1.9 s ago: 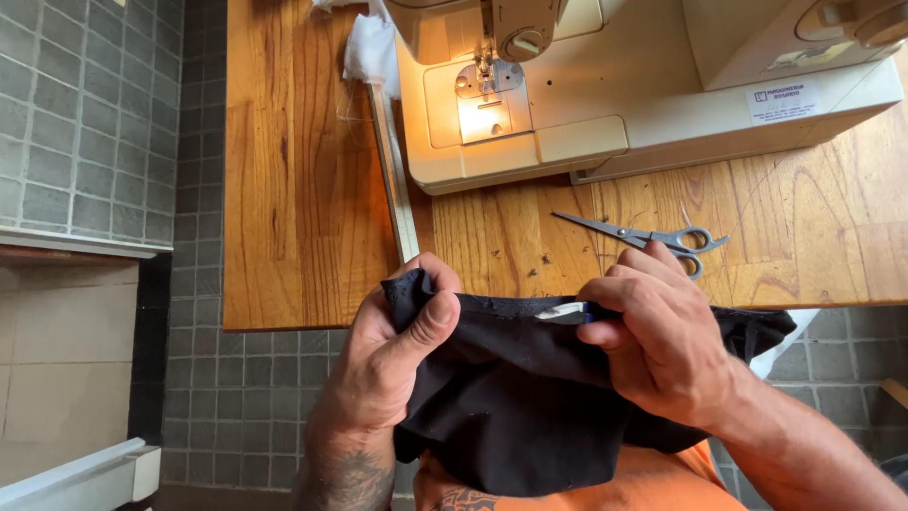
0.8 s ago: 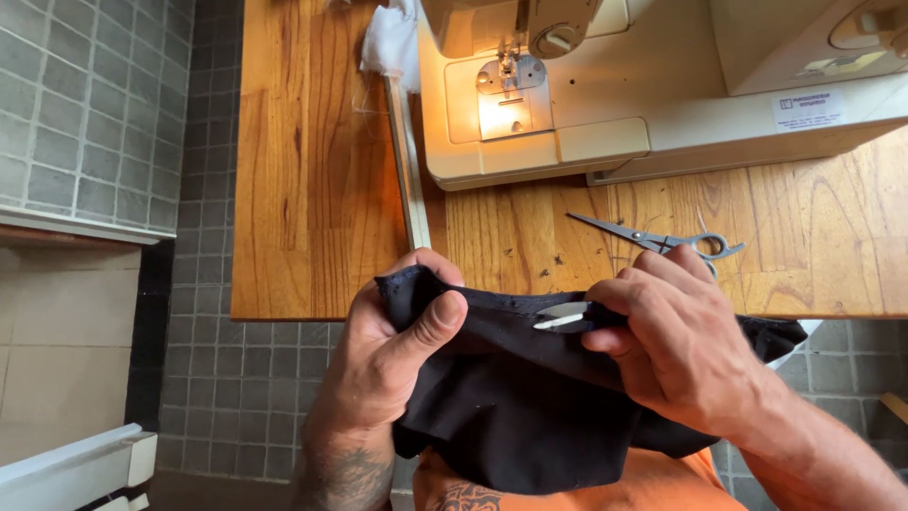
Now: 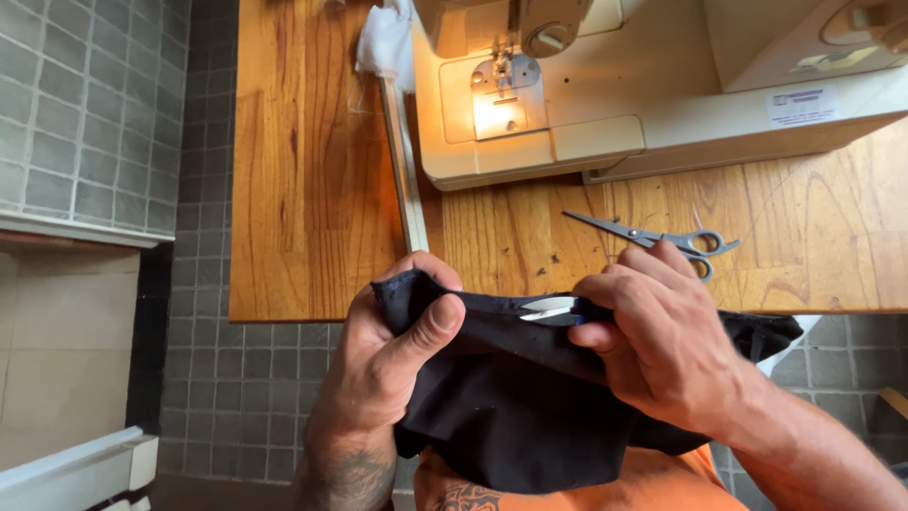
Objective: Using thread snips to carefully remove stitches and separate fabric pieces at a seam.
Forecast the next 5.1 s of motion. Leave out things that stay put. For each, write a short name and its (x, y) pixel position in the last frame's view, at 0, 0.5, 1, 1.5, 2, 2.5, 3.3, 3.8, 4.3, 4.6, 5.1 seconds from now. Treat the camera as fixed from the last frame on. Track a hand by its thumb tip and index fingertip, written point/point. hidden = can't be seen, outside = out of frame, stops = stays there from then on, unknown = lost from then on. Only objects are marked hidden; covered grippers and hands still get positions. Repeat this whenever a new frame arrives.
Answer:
black fabric garment: (525, 392) (524, 392) (526, 379) (553, 360) (583, 363) (570, 367) (555, 371) (552, 387) (552, 402) (548, 394) (532, 396)
blue-handled thread snips: (572, 309) (593, 272) (632, 287) (739, 276) (774, 254) (736, 292) (628, 307) (602, 295) (597, 293) (592, 285) (566, 276)
left hand: (455, 304)/(454, 307) (451, 309)/(450, 311) (390, 271)/(388, 282) (456, 293)/(442, 215) (484, 278)/(435, 274) (492, 281)/(500, 196) (483, 275)/(485, 274) (483, 281)/(483, 284) (490, 289)/(489, 291) (482, 272)/(477, 279) (471, 278)/(488, 235)
right hand: (577, 335)/(586, 302) (613, 302)/(596, 282) (595, 318)/(601, 309) (693, 306)/(688, 301) (724, 273)/(717, 274) (683, 285)/(682, 279) (626, 342)/(625, 282) (606, 321)/(606, 279) (603, 306)/(608, 286) (597, 312)/(602, 274) (572, 300)/(578, 265)

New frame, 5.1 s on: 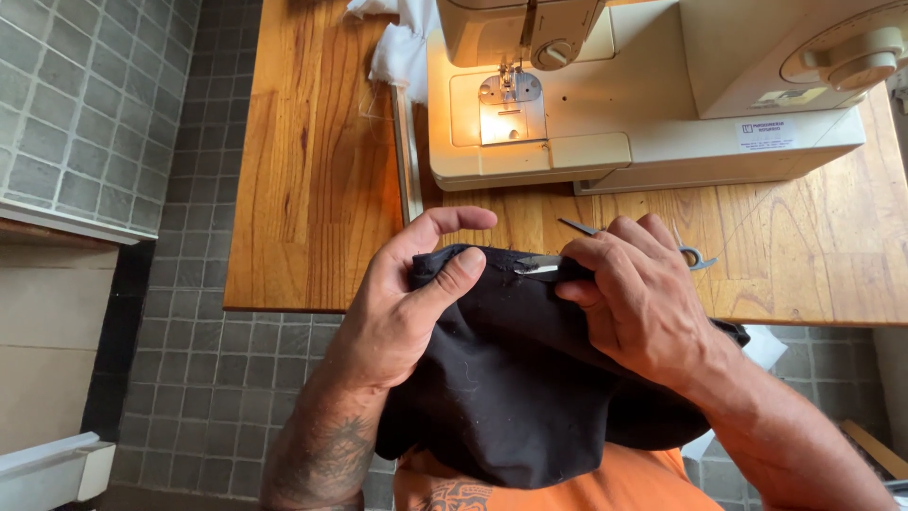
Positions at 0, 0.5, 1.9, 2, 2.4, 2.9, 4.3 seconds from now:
black fabric garment: (528, 369) (528, 367) (518, 361) (519, 363) (517, 361) (515, 358) (519, 352)
left hand: (479, 255)/(493, 225) (477, 255)/(494, 220) (470, 253)/(487, 198) (470, 256)/(484, 201) (461, 256)/(472, 202) (460, 251)/(470, 195) (461, 246)/(471, 191)
right hand: (566, 287)/(571, 259) (569, 285)/(578, 265) (574, 277)/(579, 262) (583, 274)/(583, 259) (560, 283)/(567, 259) (549, 280)/(557, 255) (553, 278)/(559, 238)

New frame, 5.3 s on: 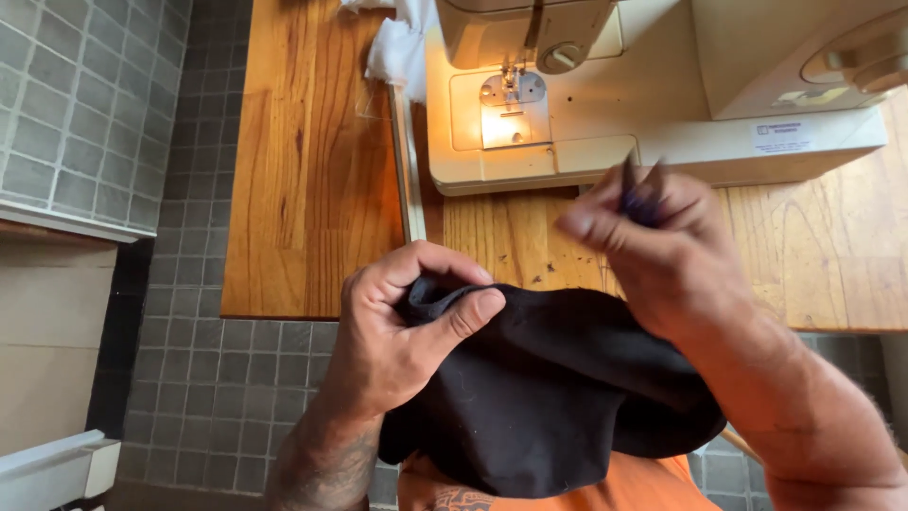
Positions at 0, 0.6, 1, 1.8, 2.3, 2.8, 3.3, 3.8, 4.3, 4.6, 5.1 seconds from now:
black fabric garment: (545, 386) (541, 380) (549, 378) (549, 373) (563, 380) (649, 319) (572, 358) (573, 350) (568, 358) (566, 364) (566, 375)
blue-handled thread snips: (641, 202) (593, 243) (590, 267) (590, 272) (687, 275) outside (649, 270) (633, 294) (607, 267) (606, 266) (611, 272)
left hand: (497, 300)/(483, 291) (500, 298)/(464, 260) (480, 291)/(455, 259) (472, 264)/(462, 256) (466, 289)/(461, 244) (612, 289)/(565, 251) (526, 287)/(479, 285) (517, 289)/(478, 299) (530, 279)/(539, 207) (532, 278)/(542, 199) (531, 288)/(541, 205)
right hand: (570, 221)/(575, 219) (532, 274)/(531, 257) (542, 297)/(551, 292) (544, 310)/(565, 298) (646, 302)/(630, 309) (804, 207)/(785, 180) (623, 280)/(606, 259) (635, 320)/(636, 278) (611, 293)/(615, 253) (610, 288)/(615, 252) (618, 285)/(623, 262)

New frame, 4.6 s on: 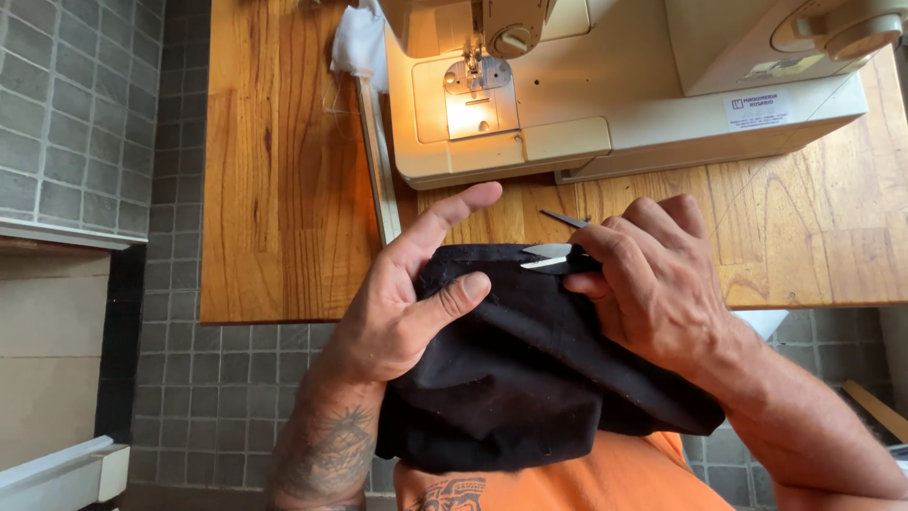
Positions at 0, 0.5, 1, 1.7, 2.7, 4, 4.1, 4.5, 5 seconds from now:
black fabric garment: (528, 363) (526, 375) (518, 366) (517, 364) (512, 361) (503, 366) stops
blue-handled thread snips: (570, 258) (574, 265) (565, 269) (637, 282) (565, 274) (552, 270) (544, 270) (540, 271) (547, 271)
left hand: (487, 278)/(499, 193) (486, 289)/(498, 199) (482, 283)/(490, 196) (477, 282)/(481, 207) (475, 277)/(487, 196) (471, 287)/(479, 193) stops
right hand: (573, 281)/(580, 243) (580, 279)/(587, 253) (573, 294)/(580, 253) (630, 305)/(625, 252) (581, 281)/(557, 245) (563, 283)/(544, 241) (556, 284)/(537, 241) (553, 286)/(533, 240) (562, 284)/(545, 238)

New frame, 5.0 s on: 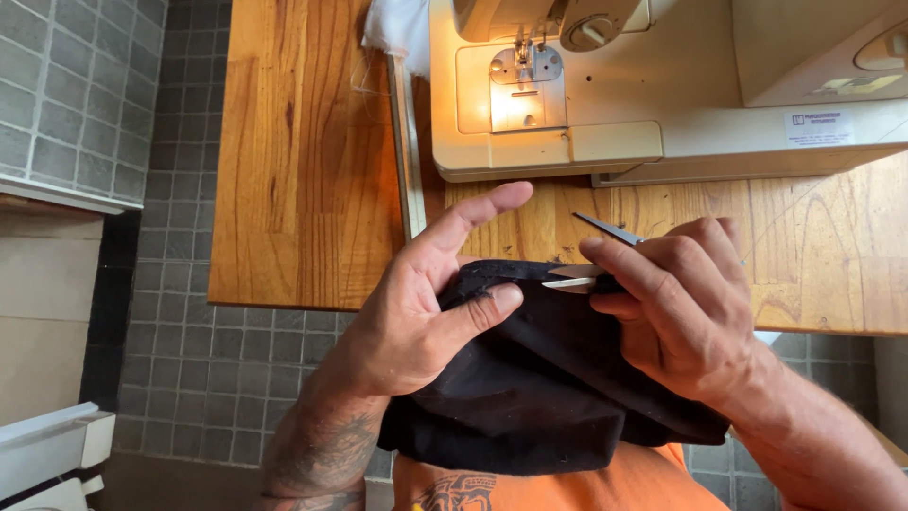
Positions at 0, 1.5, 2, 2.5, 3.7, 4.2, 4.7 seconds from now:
black fabric garment: (542, 375) (539, 379) (539, 377) (541, 378) (555, 371) (548, 374) (596, 401)
blue-handled thread snips: (594, 278) (568, 274) (568, 273) (611, 260) (624, 247) (694, 297) outside
left hand: (518, 291)/(531, 190) (523, 297)/(513, 171) (523, 296)/(510, 170) (530, 306)/(531, 205) (510, 281)/(511, 196) (481, 253)/(461, 268) (438, 244)/(464, 264)
right hand: (610, 294)/(594, 243) (583, 287)/(557, 241) (585, 289)/(554, 246) (569, 298)/(569, 246) (564, 273)/(566, 263) (657, 326)/(653, 304) outside/(873, 356)

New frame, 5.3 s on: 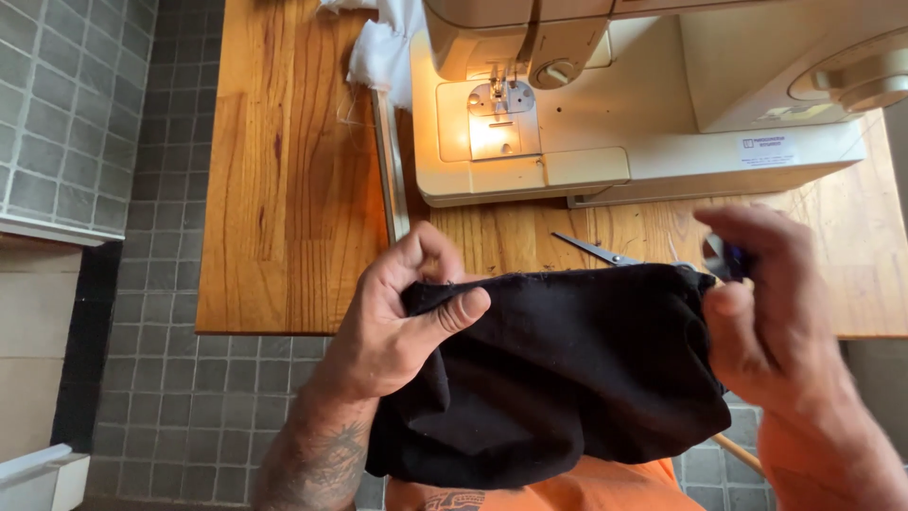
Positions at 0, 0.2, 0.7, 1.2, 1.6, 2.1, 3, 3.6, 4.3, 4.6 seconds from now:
black fabric garment: (550, 375) (542, 374) (549, 394) (550, 379) (538, 397) (528, 391) (524, 409) (545, 375) (566, 374) (557, 376)
blue-handled thread snips: (729, 258) (673, 338) (615, 290) (848, 199) (637, 313) (663, 383) (535, 293) (651, 273) (680, 268) (621, 308)
left hand: (484, 297)/(445, 295) (483, 301)/(500, 284) (494, 317)/(486, 305) (479, 314)/(478, 304) (478, 319)/(429, 310) (506, 284)/(457, 245) (490, 298)/(427, 282) (388, 348)/(355, 308) (510, 312)/(478, 294) (505, 312)/(467, 308)
right hand: (728, 300)/(717, 214) (658, 359)/(652, 299) (544, 336)/(532, 279) (788, 145)/(797, 157) (585, 339)/(592, 280) (604, 351)/(609, 322) (558, 299)/(556, 306) (615, 291)/(607, 298) (675, 308)/(651, 232) (628, 323)/(629, 276)

